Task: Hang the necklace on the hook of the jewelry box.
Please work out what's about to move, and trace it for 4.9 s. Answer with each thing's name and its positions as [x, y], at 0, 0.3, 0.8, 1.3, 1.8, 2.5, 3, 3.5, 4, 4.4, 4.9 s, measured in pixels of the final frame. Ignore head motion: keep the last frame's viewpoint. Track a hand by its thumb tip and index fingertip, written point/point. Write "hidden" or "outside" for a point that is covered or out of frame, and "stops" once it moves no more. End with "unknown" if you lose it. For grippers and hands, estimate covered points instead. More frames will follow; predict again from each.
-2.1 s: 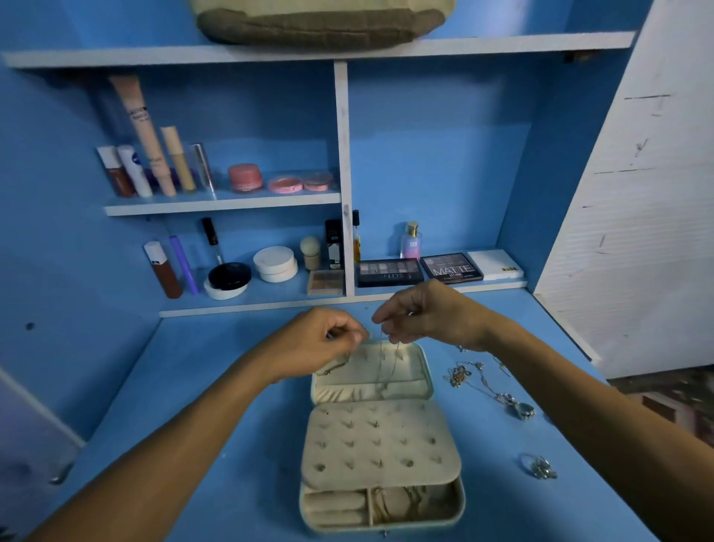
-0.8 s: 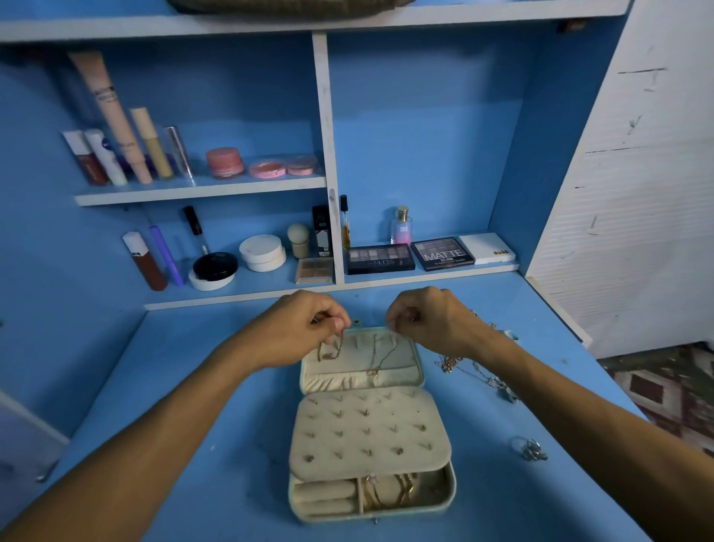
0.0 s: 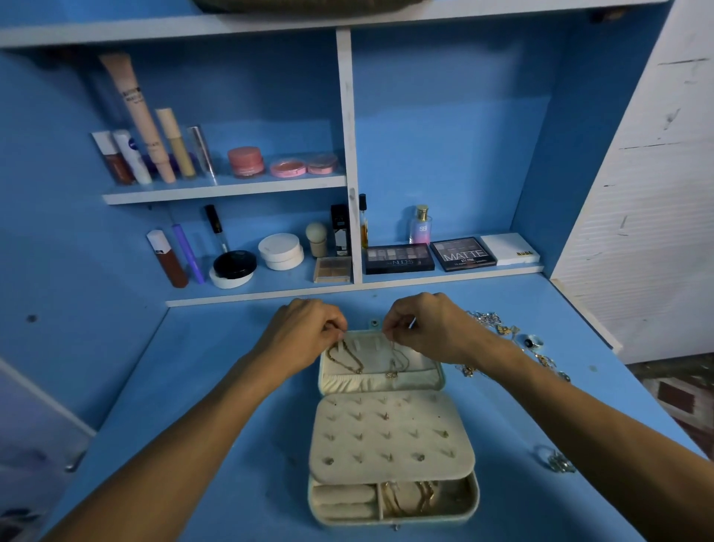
thin chain necklace with small pendant: [396, 358] [396, 359] [396, 359] [395, 360] [395, 360] [364, 338] [352, 350] [350, 355] [355, 356] stops
left hand: [340, 331]/[345, 330] [341, 333]/[351, 332] [330, 364]/[348, 374] [329, 361]/[363, 365] [323, 355]/[359, 353] [357, 339]/[367, 347] [343, 330]/[331, 357] [345, 333]/[327, 341] [355, 364]/[328, 363] [345, 362]/[348, 366] [327, 355]/[356, 366]
right hand: [394, 332]/[385, 332] [392, 330]/[383, 329] [394, 328]/[383, 328] [387, 330]/[379, 328] [381, 326]/[373, 328] [371, 309]/[363, 308] [370, 339]/[362, 336] [364, 333]/[361, 336] [373, 344]/[368, 355] [377, 367]/[376, 370] [388, 368]/[369, 370]

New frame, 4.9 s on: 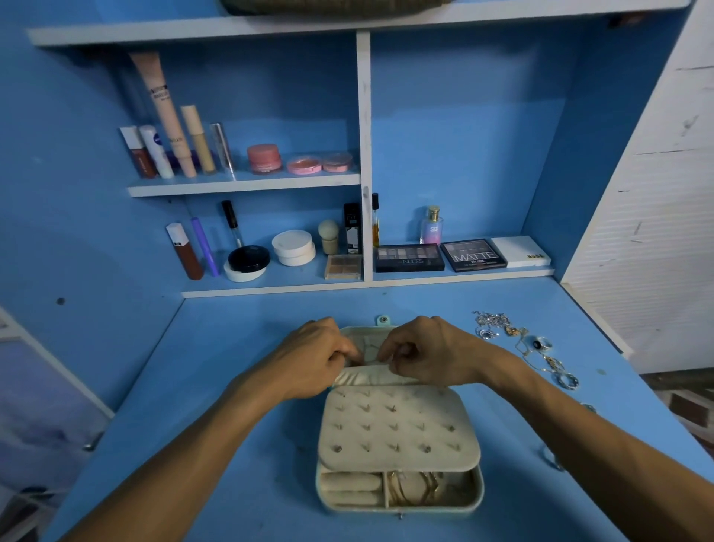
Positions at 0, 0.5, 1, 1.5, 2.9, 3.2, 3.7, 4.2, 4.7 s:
silver necklace with ornate pendant: [486, 357] [486, 357] [486, 357] [486, 357] [530, 355] [569, 350] [580, 358] [602, 348] [574, 342]
left hand: [337, 348]/[364, 360] [338, 350]/[363, 360] [329, 344]/[358, 357] [335, 339]/[352, 347] [488, 349]/[496, 336] [512, 316]/[527, 311] [520, 295]/[523, 306] [518, 216]/[527, 235] [407, 199]/[418, 206]
right hand: [396, 362]/[378, 364] [384, 365]/[369, 360] [384, 367]/[374, 366] [382, 361]/[376, 356] [515, 345]/[519, 355] [520, 303]/[516, 313] [530, 263]/[513, 260] [509, 240]/[464, 283] [486, 278]/[471, 295]

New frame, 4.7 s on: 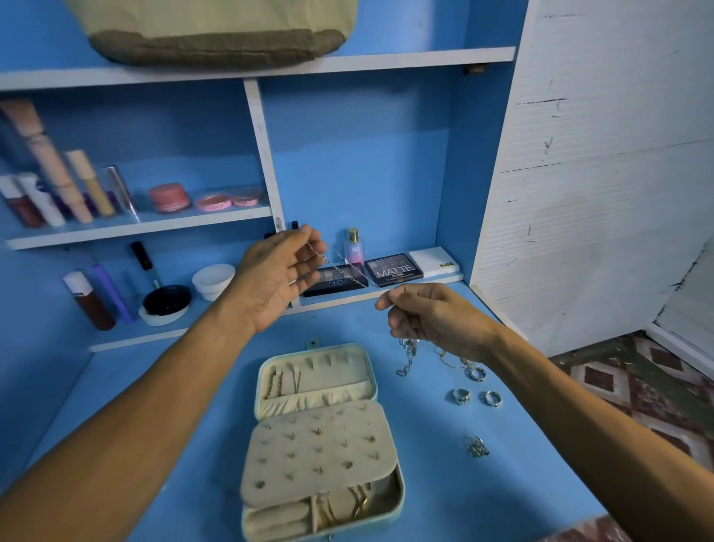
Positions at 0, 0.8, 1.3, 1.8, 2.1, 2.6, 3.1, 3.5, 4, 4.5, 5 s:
silver necklace with ornate pendant: [406, 349] [377, 326] [352, 327] [304, 346] [319, 349] [316, 369] [315, 377] stops
left hand: [309, 229]/[319, 235] [301, 341]/[300, 354] [306, 315]/[321, 287] [302, 322]/[322, 327] [310, 346]/[321, 339] [313, 363]/[321, 367] [305, 363]/[312, 355] [304, 358]/[303, 352] [302, 356]/[304, 350] [309, 352]/[312, 347] [307, 350]/[304, 341]
right hand: [390, 293]/[379, 310] [356, 290]/[348, 294] [337, 289]/[323, 288] [319, 278]/[311, 275] [320, 306]/[309, 302] [314, 323]/[304, 318] [313, 342]/[303, 339] [323, 356]/[318, 354] [319, 348]/[315, 351] [317, 344]/[313, 350] [320, 342]/[311, 341]

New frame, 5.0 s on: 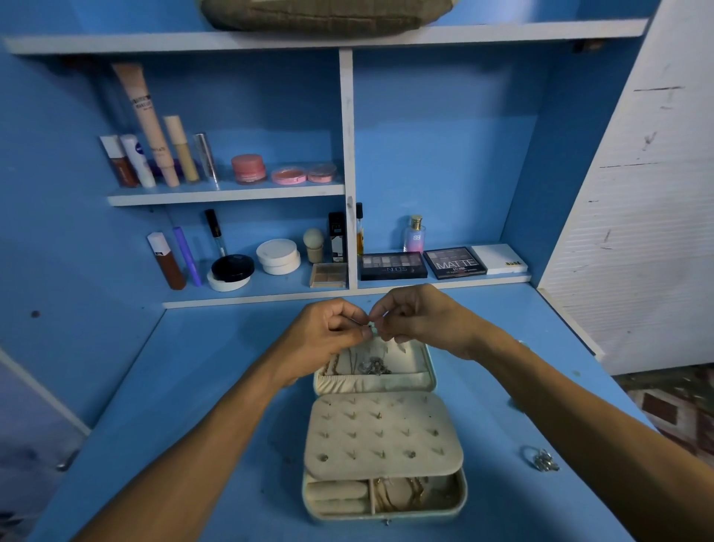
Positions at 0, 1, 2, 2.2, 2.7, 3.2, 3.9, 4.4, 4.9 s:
thin necklace with gold pendant: [509, 345] [509, 345] [509, 345] [509, 345] [509, 345] [509, 345] [509, 345] [530, 340] [545, 336]
left hand: [370, 333]/[368, 323] [358, 339]/[350, 327] [371, 377]/[367, 378] [371, 378]/[365, 373] [364, 368]/[363, 375] [366, 368]/[364, 373] [364, 370]/[365, 373] [427, 337]/[427, 339] [480, 346]/[478, 347]
right hand: [385, 326]/[375, 324] [386, 342]/[376, 347] [388, 372]/[376, 376] [391, 370]/[382, 360] [378, 369]/[374, 373] [382, 363]/[379, 359] [395, 359]/[375, 376] [478, 353]/[475, 355] [531, 366]/[522, 368]

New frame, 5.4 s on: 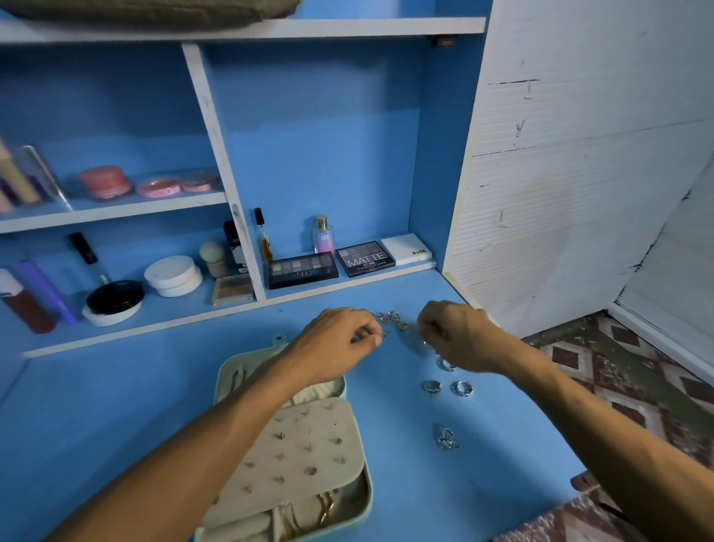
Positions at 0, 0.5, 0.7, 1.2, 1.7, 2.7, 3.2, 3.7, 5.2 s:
thin necklace with gold pendant: [406, 329] [401, 322] [398, 314] [374, 328] [332, 295] [265, 344] [283, 366] [295, 364] [305, 364]
left hand: [380, 334]/[380, 338] [392, 296]/[406, 288] [399, 276]/[410, 274] [353, 231]/[368, 243] [298, 183]/[311, 191] [255, 266]/[269, 273] [278, 285]/[288, 295] [233, 274]/[241, 284] [274, 310]/[279, 314]
right hand: [427, 323]/[426, 332] [407, 269]/[401, 274] [393, 246]/[388, 253] [371, 258]/[366, 259] [331, 298]/[326, 311] [298, 368]/[285, 362] [273, 351]/[268, 336] [301, 320]/[295, 329] [294, 351]/[286, 344]

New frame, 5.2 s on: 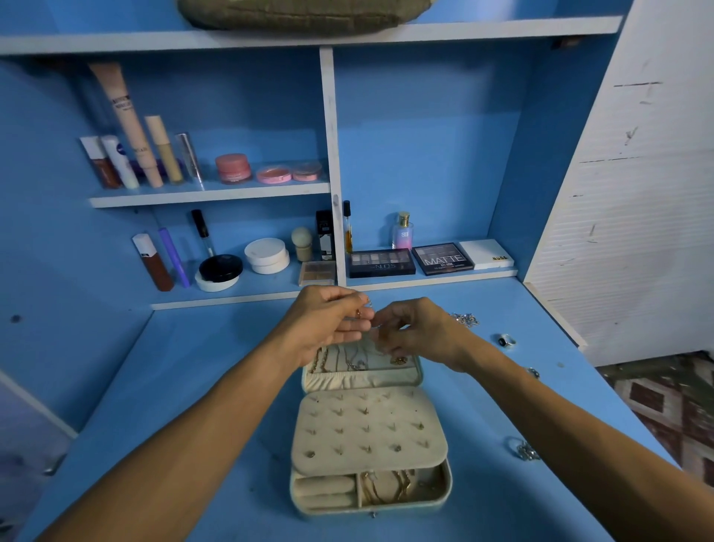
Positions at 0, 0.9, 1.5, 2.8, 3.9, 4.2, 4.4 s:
left hand: [366, 296]/[368, 300] [378, 323]/[386, 315] [370, 328]/[369, 335] [370, 344]/[358, 322] [380, 363]/[381, 363] [382, 367]/[379, 367] [379, 372]/[379, 370]
right hand: [378, 336]/[370, 329] [381, 312]/[374, 293] [401, 329]/[393, 334] [404, 333]/[404, 330] [412, 356]/[398, 365] [411, 366]/[398, 374] [408, 370]/[397, 374]

